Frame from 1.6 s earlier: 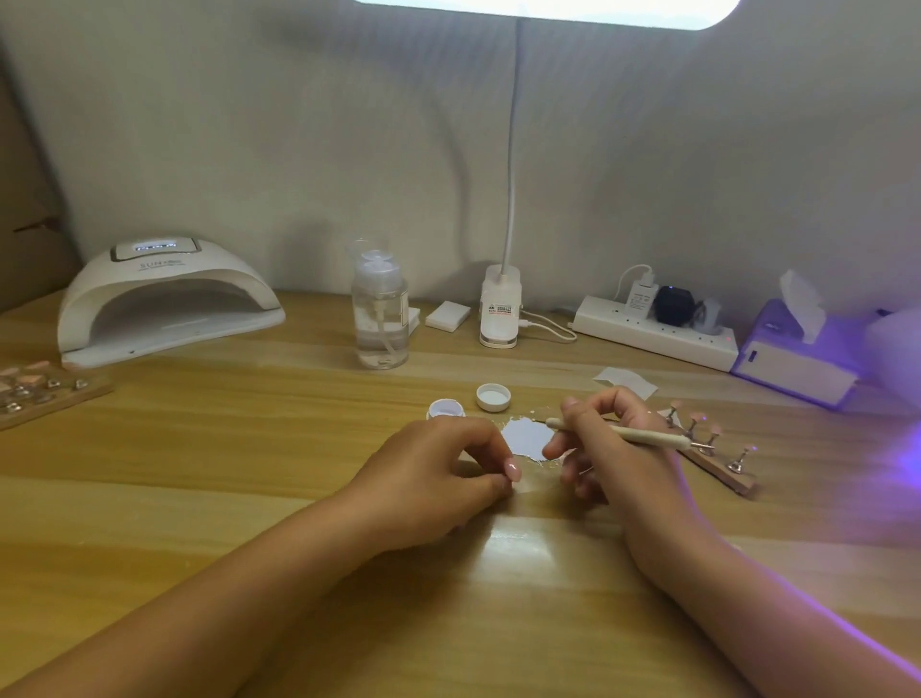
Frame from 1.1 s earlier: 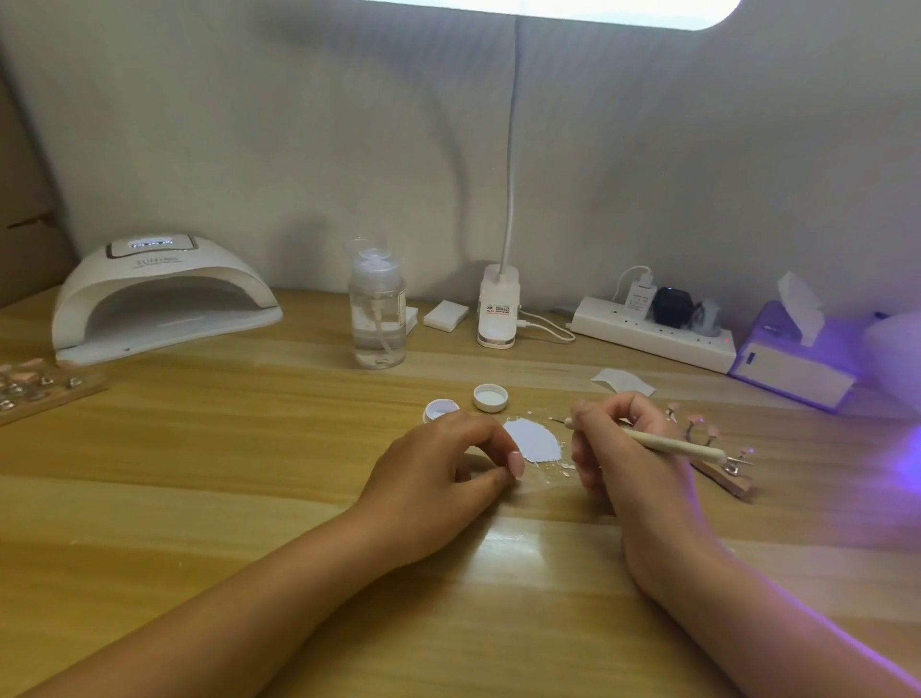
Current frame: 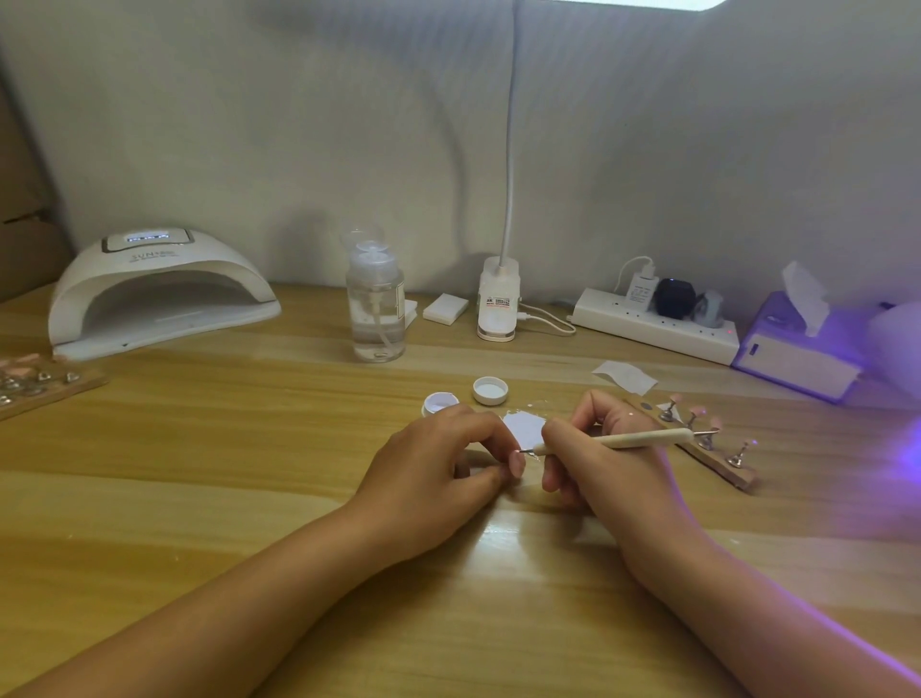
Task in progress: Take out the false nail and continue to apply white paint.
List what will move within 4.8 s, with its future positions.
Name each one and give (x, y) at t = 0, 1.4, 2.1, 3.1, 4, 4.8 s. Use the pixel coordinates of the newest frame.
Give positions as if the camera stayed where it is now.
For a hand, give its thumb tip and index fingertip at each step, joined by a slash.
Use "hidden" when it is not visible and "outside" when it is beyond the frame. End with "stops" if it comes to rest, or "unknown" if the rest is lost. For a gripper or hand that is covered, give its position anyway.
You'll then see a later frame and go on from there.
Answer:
white dotting tool: (623, 440) (684, 424) (619, 432) (633, 445) (619, 450) (645, 445)
right hand: (540, 437)/(566, 450) (601, 349)/(610, 367) (561, 429)/(578, 439) (547, 435)/(575, 442) (535, 446)/(560, 454) (557, 418)/(588, 434)

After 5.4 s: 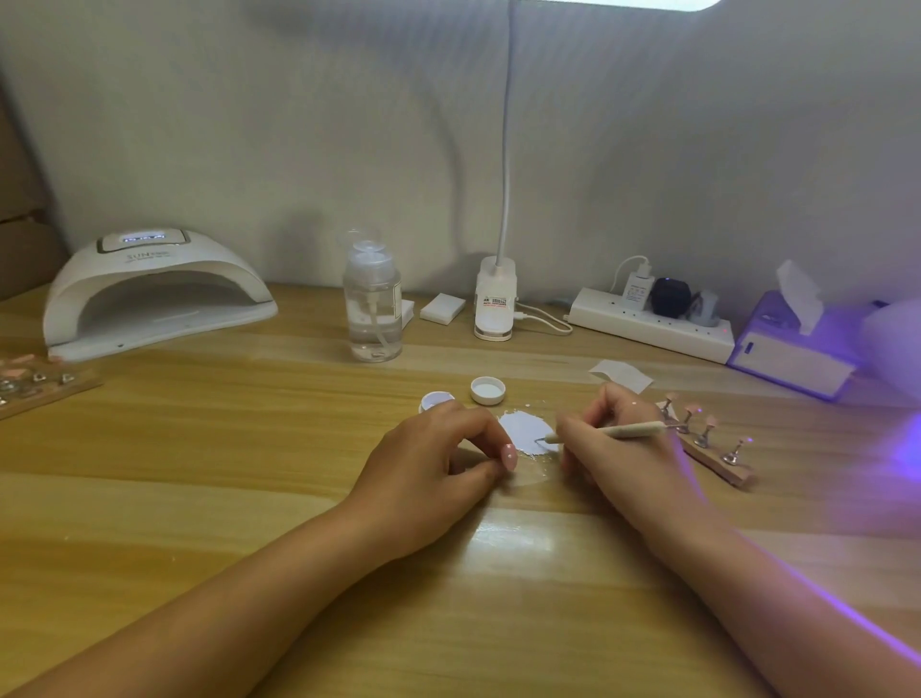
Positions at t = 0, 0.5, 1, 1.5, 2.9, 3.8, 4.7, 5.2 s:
white dotting tool: (612, 433) (607, 436) (639, 439) (613, 447) (615, 419) (639, 417) (611, 449) (609, 449)
right hand: (560, 429)/(576, 439) (557, 431)/(572, 440) (551, 423)/(580, 435) (535, 446)/(553, 454) (562, 410)/(576, 424) (574, 374)/(587, 398) (533, 448)/(552, 460) (530, 450)/(548, 459)

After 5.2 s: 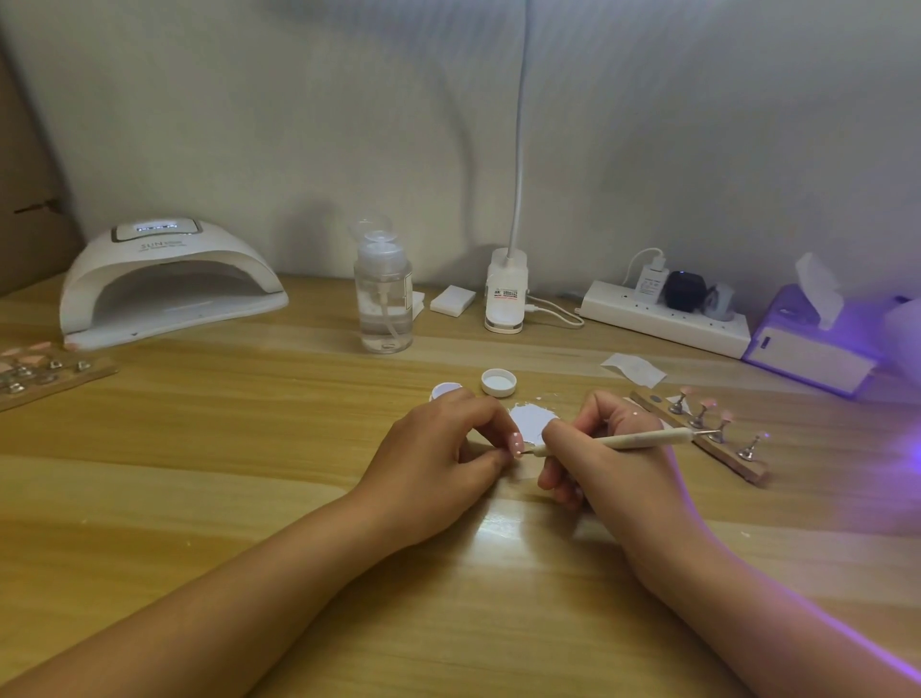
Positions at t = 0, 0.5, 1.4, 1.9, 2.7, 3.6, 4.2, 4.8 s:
white dotting tool: (623, 442) (626, 441) (622, 441) (701, 424) (663, 338) (638, 474) (618, 477) (621, 474)
thin white wipe: (635, 368) (635, 368) (635, 368) (635, 367) (635, 366) hidden hidden (574, 447)
right hand: (543, 442)/(561, 451) (547, 439)/(562, 449) (544, 441)/(562, 450) (639, 332)/(645, 366) (628, 354)/(642, 344) (559, 426)/(579, 462) (537, 447)/(548, 460) (540, 443)/(551, 460)

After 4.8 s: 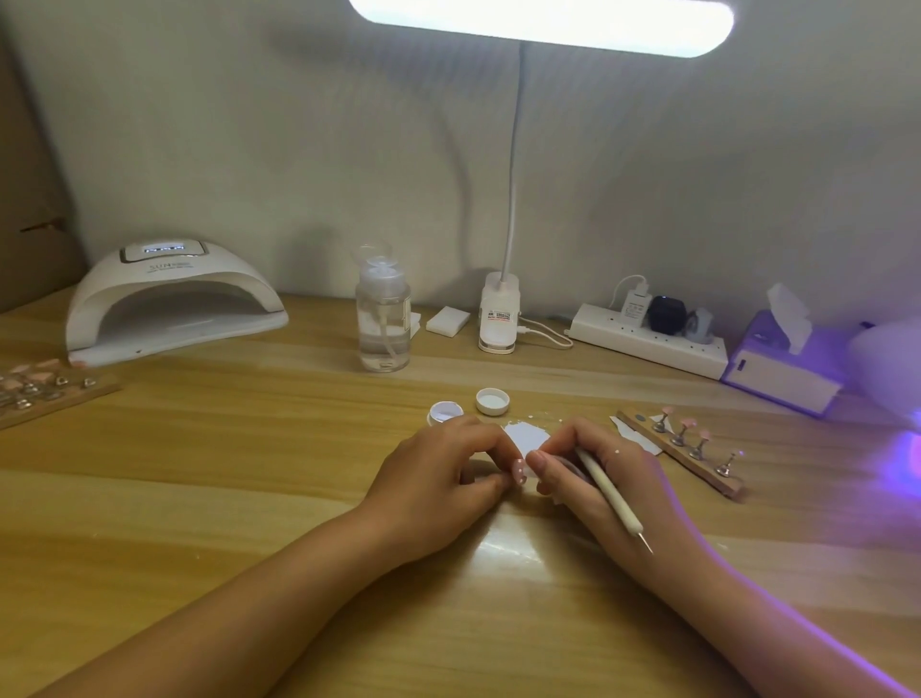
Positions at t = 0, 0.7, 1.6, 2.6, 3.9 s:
right hand: (533, 460)/(542, 476) (532, 459)/(543, 471) (532, 459)/(547, 453) (527, 471)/(545, 468) (524, 470)/(551, 462)

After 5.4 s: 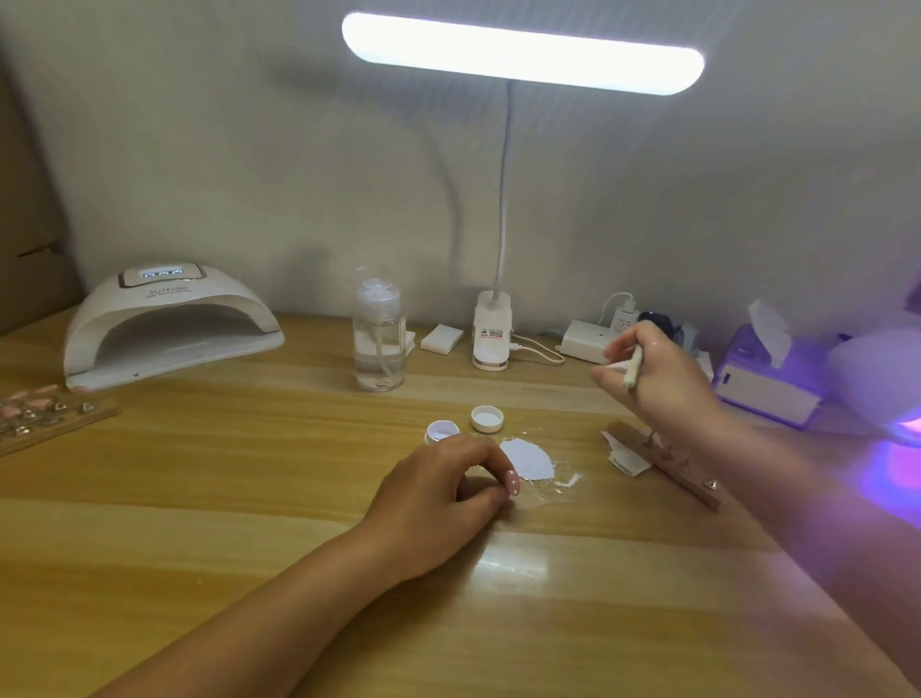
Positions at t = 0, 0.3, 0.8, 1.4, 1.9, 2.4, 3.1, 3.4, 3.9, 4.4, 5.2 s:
white dotting tool: (635, 366) (646, 330) (610, 465) (619, 479) (607, 484) (604, 484) (664, 451) (738, 455) (748, 491) (767, 479) (681, 511)
pink false nail with white dots: (512, 484) (508, 477) (503, 477) (504, 476) (504, 477) (505, 478) (504, 478) (509, 473) (491, 456) (485, 447) (503, 450)
pink false nail on metal stand: (655, 428) (655, 428) (655, 428) (655, 428) (655, 428) (655, 428) (655, 428) (655, 428) (655, 428) (662, 410) (538, 454)
wooden nail holder strip: (666, 465) (666, 465) (666, 465) (666, 465) (666, 465) (666, 465) (666, 465) (666, 465) (707, 470) (712, 451) (591, 487)
thin white wipe: (619, 366) (583, 393) stops
left hand: (501, 490)/(514, 491) (496, 484)/(510, 487) (497, 485)/(508, 486) (498, 490)/(507, 489) (497, 490)/(506, 489) (499, 489)/(508, 489) (503, 479)/(507, 483) (509, 475)/(510, 480) (490, 466)/(497, 469) (489, 454)/(492, 456) (507, 461)/(509, 458)
right hand: (588, 368)/(605, 357) (622, 287)/(610, 308) (560, 465)/(573, 472) (536, 449)/(563, 465) (535, 476)/(549, 485) (530, 471)/(550, 489) (625, 386)/(607, 399) (669, 454)/(720, 426) (687, 497)/(743, 468) (705, 478)/(757, 456) (616, 503)/(656, 475)

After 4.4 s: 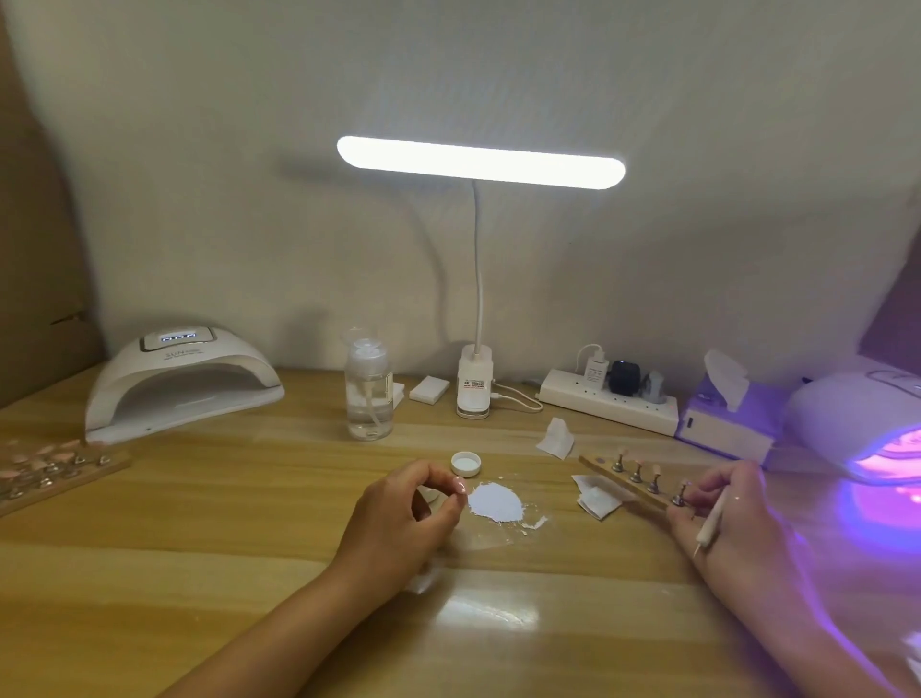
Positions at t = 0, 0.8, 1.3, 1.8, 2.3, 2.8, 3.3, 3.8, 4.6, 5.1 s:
white dotting tool: (714, 515) (625, 544) (628, 543) (630, 539) (615, 546) (658, 518) (702, 501) (574, 501) (556, 506) (555, 514)
pink false nail with white dots: (460, 491) (475, 492) (479, 500) (481, 501) (462, 507) (527, 439) (583, 451) stops
pink false nail on metal stand: (620, 453) (502, 495) (502, 499) (506, 498) (488, 504) (488, 509) (483, 517) (481, 517) (484, 521) (484, 511)
wooden nail holder strip: (636, 488) (522, 517) (522, 518) (525, 517) (512, 523) (567, 473) (617, 495) stops
left hand: (461, 496)/(463, 498) (476, 502)/(476, 499) (482, 503)/(483, 499) (484, 510)/(481, 503) (498, 525)/(486, 505) (484, 502)/(483, 498) (482, 527)/(487, 526) (479, 526)/(483, 528) (483, 529)/(485, 529) (484, 523)/(491, 521)
right hand: (662, 516)/(703, 494) (573, 540)/(599, 511) (571, 537)/(603, 510) (572, 533)/(606, 510) (562, 535)/(593, 511) (604, 502)/(643, 485) (650, 484)/(690, 482) (536, 475)/(544, 486) (526, 490)/(538, 505) (522, 492)/(536, 510)

